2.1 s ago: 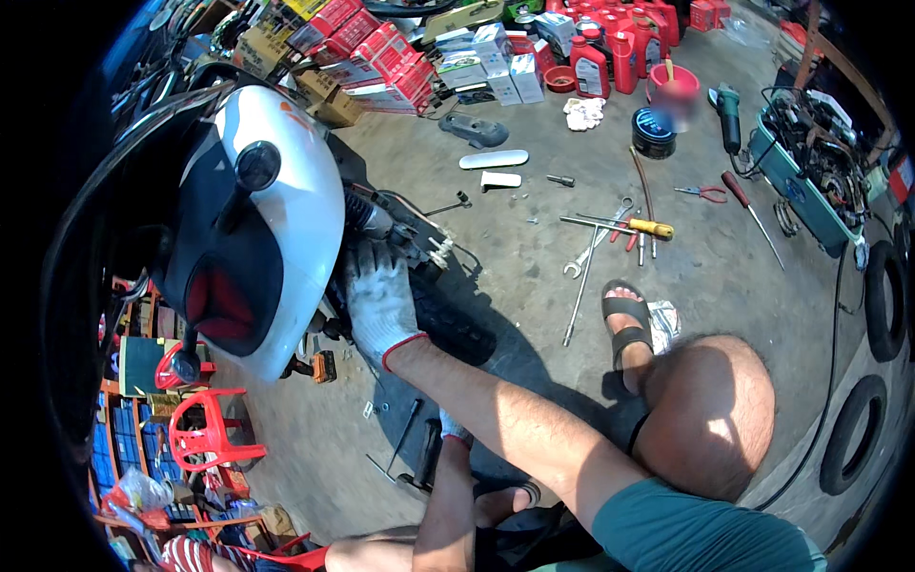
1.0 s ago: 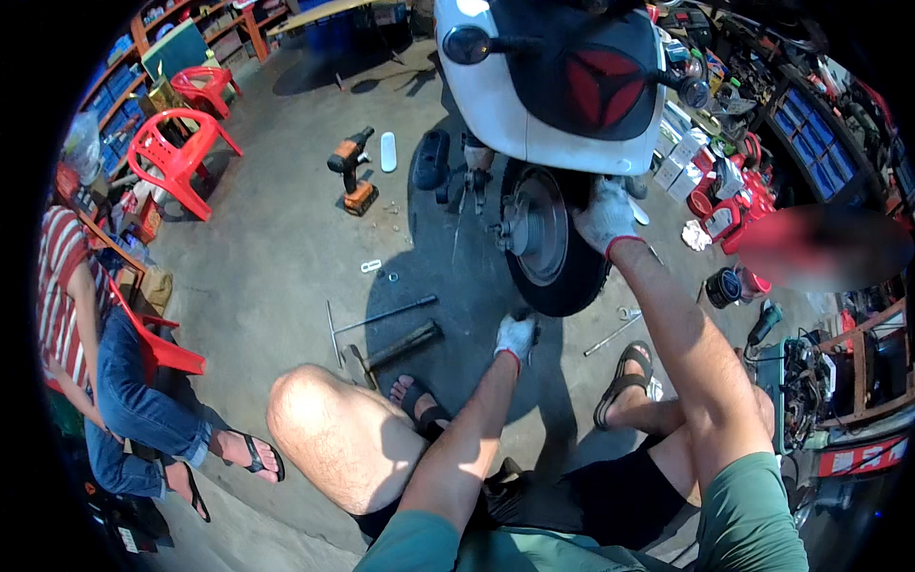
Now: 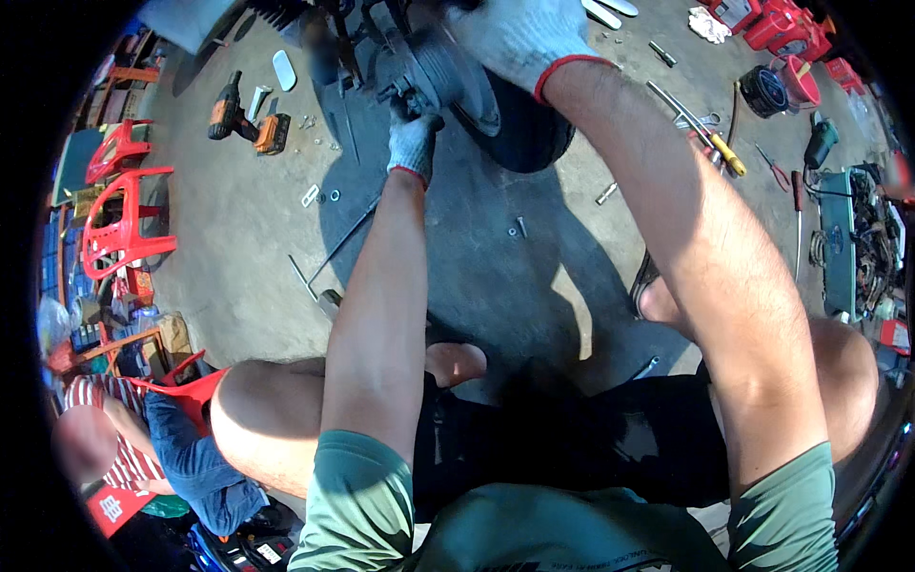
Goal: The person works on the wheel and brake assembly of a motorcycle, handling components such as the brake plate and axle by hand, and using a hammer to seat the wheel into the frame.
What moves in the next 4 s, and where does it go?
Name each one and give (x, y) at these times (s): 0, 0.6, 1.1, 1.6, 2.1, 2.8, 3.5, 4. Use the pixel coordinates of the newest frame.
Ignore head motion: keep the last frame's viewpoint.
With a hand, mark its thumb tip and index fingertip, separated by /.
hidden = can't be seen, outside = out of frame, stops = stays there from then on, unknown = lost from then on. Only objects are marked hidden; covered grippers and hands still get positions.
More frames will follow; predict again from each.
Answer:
scooter wheel with black tire and silver hub: (486, 89) (463, 72) (462, 65) (459, 45) (435, 46) (413, 62) (428, 65) (423, 63)
left hand: (437, 112)/(411, 89) (408, 95)/(417, 95) (394, 85)/(403, 90) (386, 93)/(399, 97) (389, 71)/(421, 63) (377, 77)/(403, 69) (385, 104)/(406, 94) (387, 116)/(408, 105)
right hand: (459, 2)/outside (438, 5)/outside (447, 2)/outside outside (430, 3)/outside outside/(470, 1) outside outside

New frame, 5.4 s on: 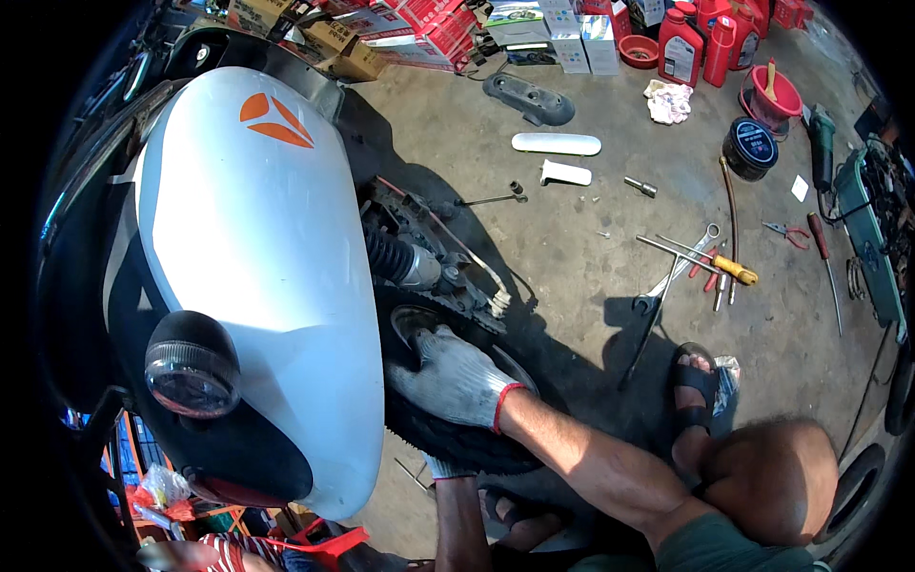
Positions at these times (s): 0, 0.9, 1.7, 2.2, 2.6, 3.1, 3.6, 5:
scooter wheel with black tire and silver hub: (443, 383) (453, 384) (444, 391) (439, 383) (431, 388) (465, 376) (457, 373) (484, 339)
left hand: (417, 421)/(435, 394) (410, 419)/(426, 395) (401, 429)/(417, 407) (409, 423)/(424, 402) (406, 405)/(420, 384) (409, 387)/(421, 374) (410, 377)/(421, 375) (415, 353)/(428, 350)
right hand: (391, 370)/(420, 342) (392, 374)/(416, 341) (367, 395)/(385, 362) (368, 383)/(381, 355) (368, 372)/(385, 347) (371, 346)/(361, 320) (367, 332)/(385, 305) (440, 274)/(434, 271)

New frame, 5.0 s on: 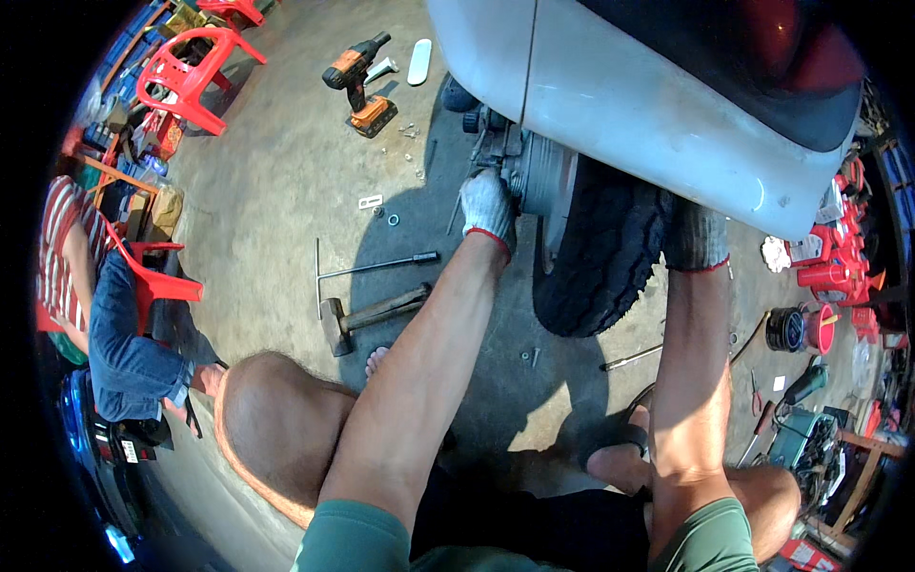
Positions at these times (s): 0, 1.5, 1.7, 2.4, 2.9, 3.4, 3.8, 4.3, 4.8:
scooter wheel with black tire and silver hub: (598, 222) (595, 218) (593, 219) (592, 217) (596, 217) (592, 217) (590, 212) (585, 215) (577, 218)
left hand: (489, 166)/(499, 177) (503, 178)/(516, 175) (502, 178)/(516, 176) (501, 176)/(513, 175) (502, 172)/(518, 176) (488, 170)/(496, 176) (485, 159)/(485, 163) (476, 159)/(487, 158) (482, 178)/(512, 176)
right hand: (684, 153)/(662, 143) (720, 173)/(691, 160) (717, 175)/(692, 159) (703, 164)/(670, 156) (712, 171)/(682, 160) (709, 166)/(678, 159) (698, 158)/(672, 147) (688, 160)/(671, 146) (587, 114)/(610, 94)

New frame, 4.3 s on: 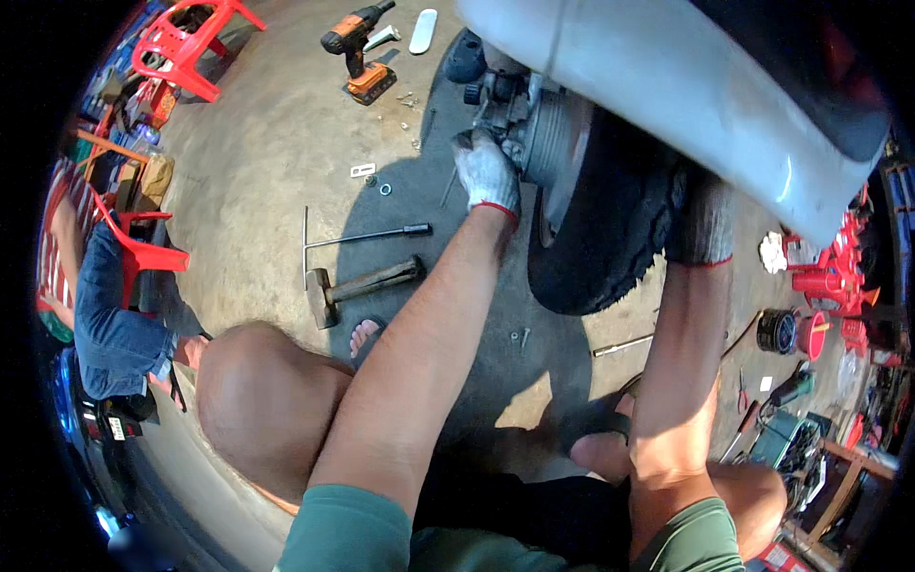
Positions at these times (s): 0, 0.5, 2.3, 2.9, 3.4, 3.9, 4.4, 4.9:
scooter wheel with black tire and silver hub: (593, 193) (563, 192) (616, 190) (603, 183) (604, 158) (595, 165) stops
left hand: (478, 129)/(488, 129) (482, 148)/(513, 149) (481, 207)/(501, 218) (518, 241)/(525, 248) (548, 224)/(562, 230) (527, 245)/(534, 241) (531, 310)/(530, 318) (468, 468)/(454, 455)
right hand: (702, 149)/(684, 133) (601, 91)/(626, 73) (672, 153)/(669, 135) (661, 241)/(637, 230) (638, 243)/(616, 214) (672, 274)/(671, 277) (760, 327)/(761, 325) (695, 309)/(694, 302)

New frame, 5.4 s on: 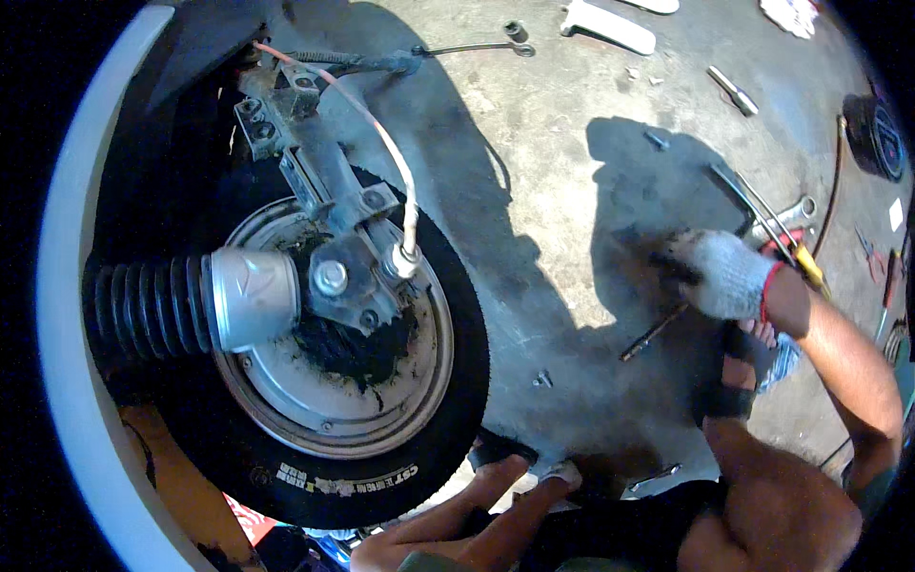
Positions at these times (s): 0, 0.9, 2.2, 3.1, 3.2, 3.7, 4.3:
left hand: (632, 460)/(632, 457) (579, 395)/(578, 384) (354, 484)/(301, 489) (385, 464)/(289, 477) (385, 465)/(293, 475) (382, 458)/(300, 474) (390, 459)/(300, 477)
right hand: (684, 289)/(668, 258) (458, 260)/(441, 237) (390, 270)/(390, 246) (394, 275)/(406, 253) (396, 273)/(410, 253) (396, 270)/(417, 251) (379, 165)/(377, 174)

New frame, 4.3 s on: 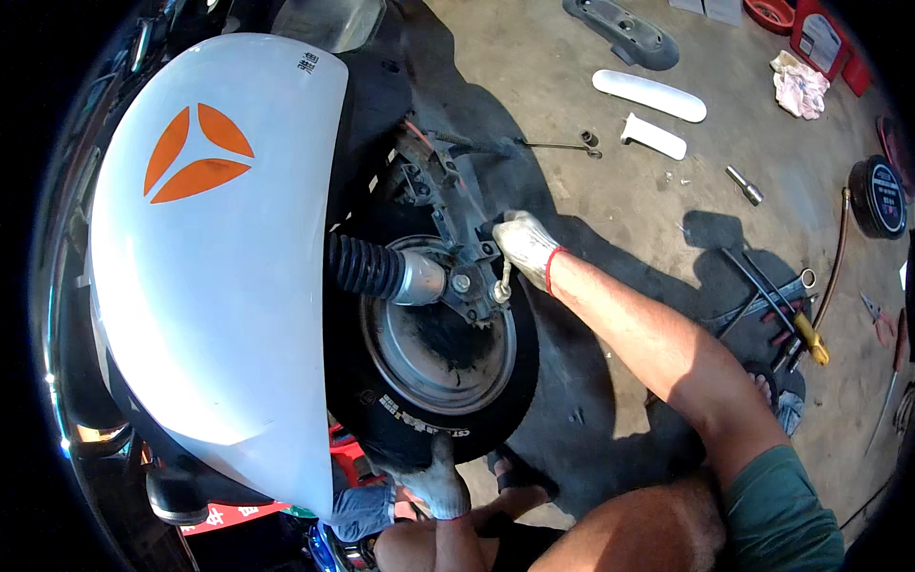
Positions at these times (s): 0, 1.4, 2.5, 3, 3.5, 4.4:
left hand: (445, 432)/(365, 434) (435, 433)/(364, 426) (431, 431)/(364, 431) (424, 435)/(361, 435) (425, 433)/(363, 435) (431, 436)/(361, 440)
right hand: (486, 228)/(482, 233) (475, 299)/(497, 294) (480, 299)/(495, 292) (477, 300)/(487, 288) (480, 298)/(491, 287) (486, 299)/(495, 290)

